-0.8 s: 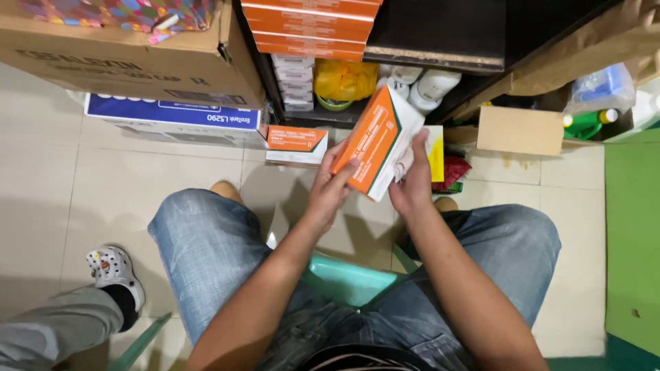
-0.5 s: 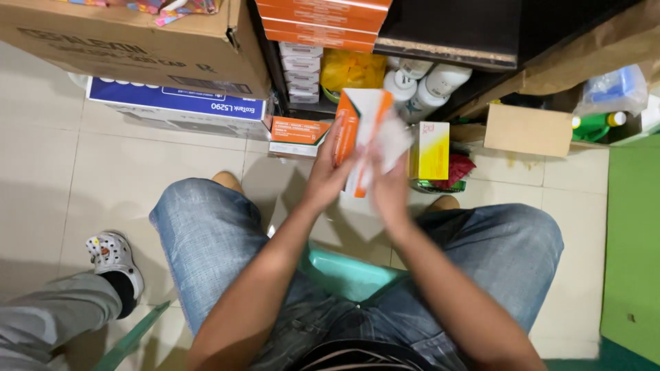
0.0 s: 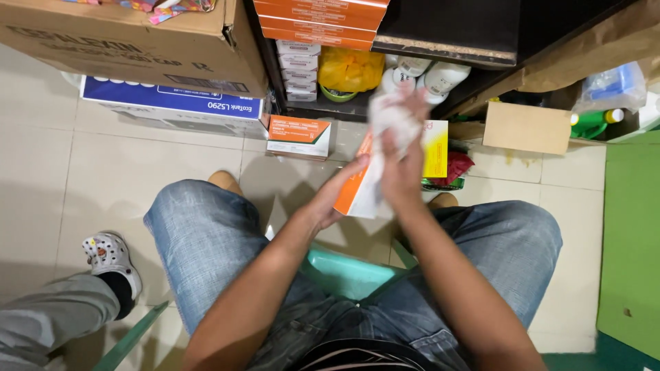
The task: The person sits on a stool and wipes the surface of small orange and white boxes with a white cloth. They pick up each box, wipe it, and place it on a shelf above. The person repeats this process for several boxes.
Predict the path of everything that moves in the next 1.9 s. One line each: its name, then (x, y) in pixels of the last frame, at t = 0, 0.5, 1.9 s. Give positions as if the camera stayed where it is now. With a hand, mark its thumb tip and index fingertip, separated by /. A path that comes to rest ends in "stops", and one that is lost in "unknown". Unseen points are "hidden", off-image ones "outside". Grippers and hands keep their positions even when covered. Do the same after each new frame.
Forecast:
orange and white medicine box: (368, 173) (350, 140) (367, 144)
white cloth: (395, 122) (367, 137) (414, 141)
left hand: (356, 154)/(373, 165) (322, 137)/(345, 141) (373, 189)/(357, 131)
right hand: (389, 132)/(418, 94) (353, 143)/(371, 105) (407, 131)/(405, 121)

